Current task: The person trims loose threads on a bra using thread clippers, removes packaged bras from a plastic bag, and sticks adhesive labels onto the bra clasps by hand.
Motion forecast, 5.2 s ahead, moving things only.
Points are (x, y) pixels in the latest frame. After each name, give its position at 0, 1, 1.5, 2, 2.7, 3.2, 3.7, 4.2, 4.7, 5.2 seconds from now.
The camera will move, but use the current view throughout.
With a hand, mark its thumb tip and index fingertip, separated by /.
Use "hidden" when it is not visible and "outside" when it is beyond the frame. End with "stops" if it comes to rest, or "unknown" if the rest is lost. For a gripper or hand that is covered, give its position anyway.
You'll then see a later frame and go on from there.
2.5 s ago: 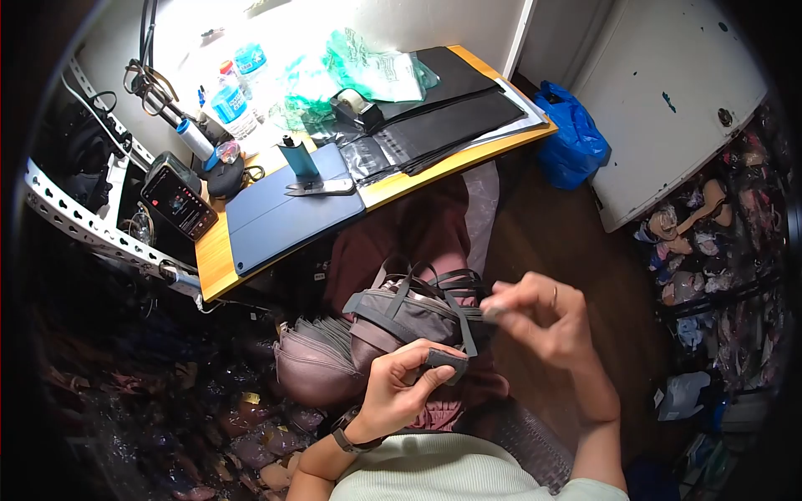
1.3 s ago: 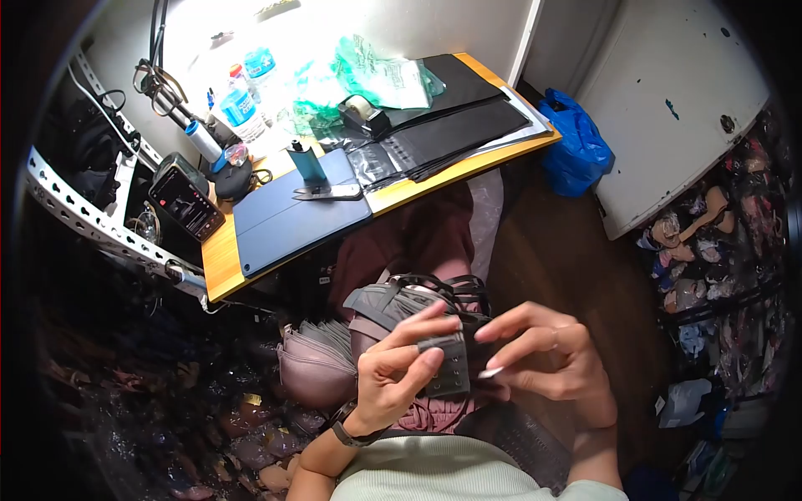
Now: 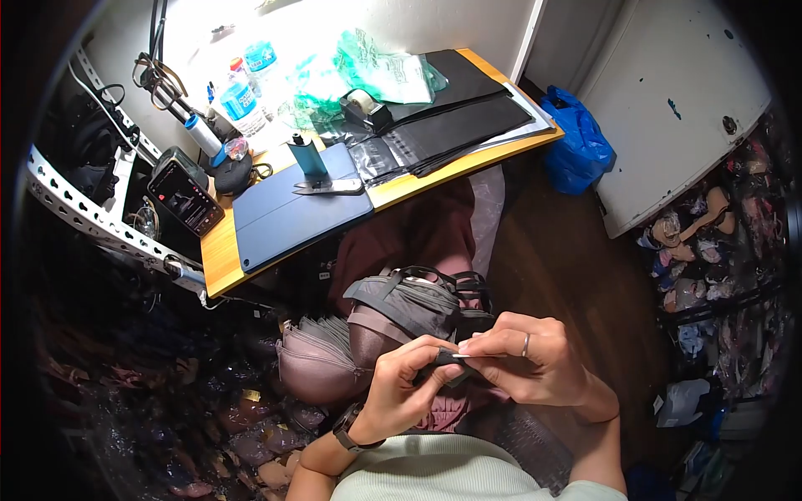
stack of mauve and grey bras: (382, 332) (407, 320) (400, 323) (408, 315) (382, 325) stops
left hand: (458, 368)/(458, 360) (402, 317)/(373, 290) (399, 325)/(373, 301) (444, 339)/(433, 319) (468, 367)/(467, 355) (461, 365)/(462, 358) stops
right hand: (478, 364)/(468, 351) (500, 335)/(499, 328) (498, 336)/(497, 332) (537, 342)/(531, 337) (488, 352)/(484, 339) (469, 353)/(463, 339) (481, 362)/(473, 350) (488, 362)/(480, 349) (481, 359)/(475, 347) (495, 336)/(491, 327)

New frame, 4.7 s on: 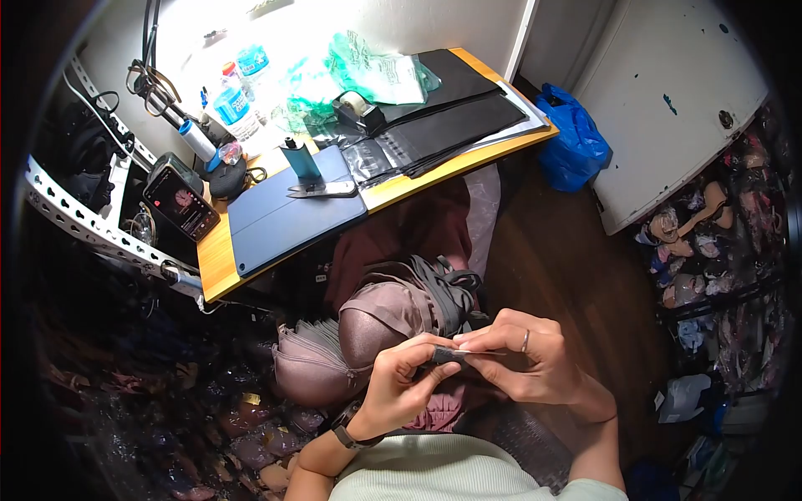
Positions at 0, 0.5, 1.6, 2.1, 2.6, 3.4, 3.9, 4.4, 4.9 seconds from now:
stack of mauve and grey bras: (378, 328) (380, 328) (389, 328) (377, 322) (375, 327) (376, 327) (377, 326) (390, 308) (387, 306)
left hand: (456, 368)/(459, 360) (456, 368)/(461, 358) (480, 359)/(469, 352) (442, 356)/(431, 372) (454, 366)/(456, 354) (453, 368)/(456, 361) (455, 365)/(461, 359) (420, 340)/(429, 329) (412, 329)/(419, 312)
right hand: (475, 360)/(469, 348) (489, 336)/(486, 328) (504, 365)/(496, 357) (522, 351)/(517, 343) (464, 350)/(458, 333) (475, 362)/(467, 349) (488, 353)/(480, 342) (498, 343)/(494, 333) (502, 348)/(496, 347)

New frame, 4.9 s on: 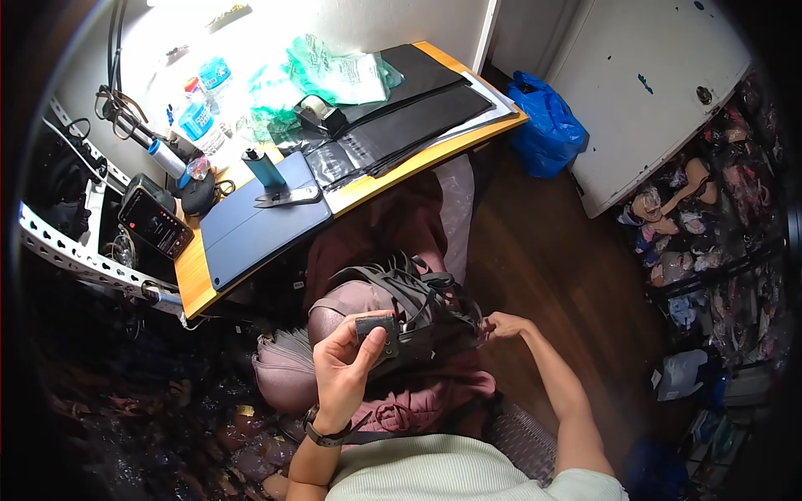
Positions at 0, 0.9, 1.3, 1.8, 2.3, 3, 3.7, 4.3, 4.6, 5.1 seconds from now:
stack of mauve and grey bras: (355, 311) (373, 320) (347, 330) (342, 331) (342, 331) (344, 330) (353, 314) (353, 328) (341, 331) (340, 329)
left hand: (381, 332)/(388, 315) (405, 336)/(392, 309) (418, 349)/(421, 367) (433, 361)/(437, 349) (432, 361)/(436, 350) (433, 360)/(439, 351) (406, 337)/(414, 324) (429, 344)/(438, 341) (421, 346)/(438, 346) (437, 354)/(442, 344)
right hand: (488, 341)/(482, 340) (524, 334)/(518, 333) (464, 377)/(453, 368) (439, 347)/(431, 332) (440, 350)/(431, 336) (458, 356)/(447, 347) (477, 345)/(475, 342) (511, 341)/(505, 337) (461, 381)/(452, 377) (448, 344)/(439, 329)

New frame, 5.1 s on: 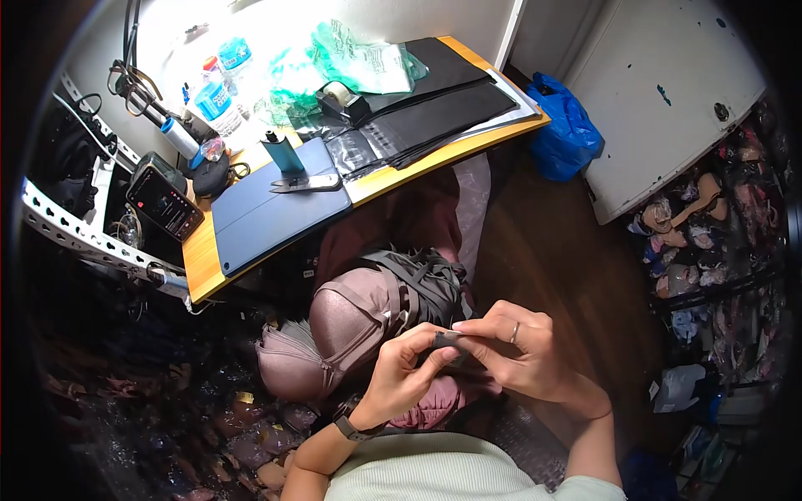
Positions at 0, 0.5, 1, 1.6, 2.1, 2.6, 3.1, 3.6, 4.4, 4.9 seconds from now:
stack of mauve and grey bras: (357, 322) (358, 322) (359, 322) (360, 321) (372, 306) (369, 320) (359, 319) stops
left hand: (454, 351)/(459, 342) (456, 356)/(457, 347) (455, 355)/(459, 348) (456, 354)/(462, 350) (423, 320)/(434, 312) (464, 349)/(469, 348) stops
right hand: (467, 342)/(460, 326) (465, 344)/(458, 328) (475, 349)/(467, 339) (493, 317)/(487, 309) (485, 336)/(483, 333) (516, 344)/(509, 339) (484, 336)/(479, 324) (471, 341)/(465, 324) (483, 347)/(476, 337) (497, 307)/(494, 302)

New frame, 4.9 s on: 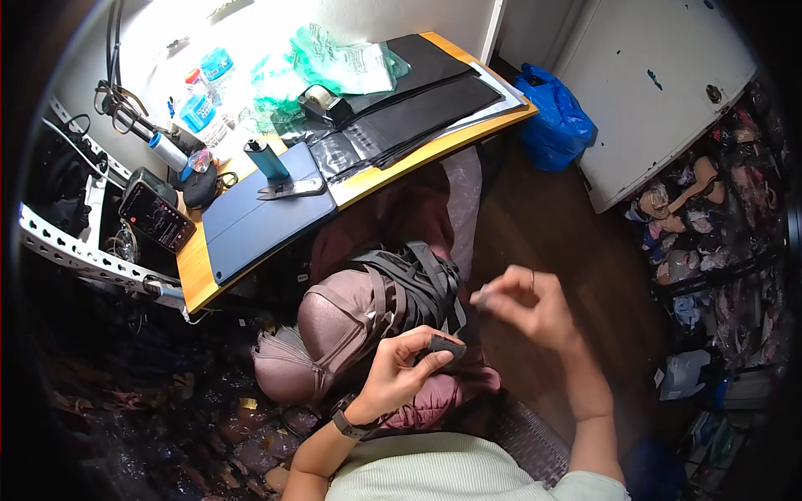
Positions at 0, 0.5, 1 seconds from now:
left hand: (452, 354)/(459, 347) (430, 332)/(438, 325) (444, 341)/(457, 338)
right hand: (487, 304)/(484, 299) (489, 336)/(485, 331) (507, 350)/(497, 346)

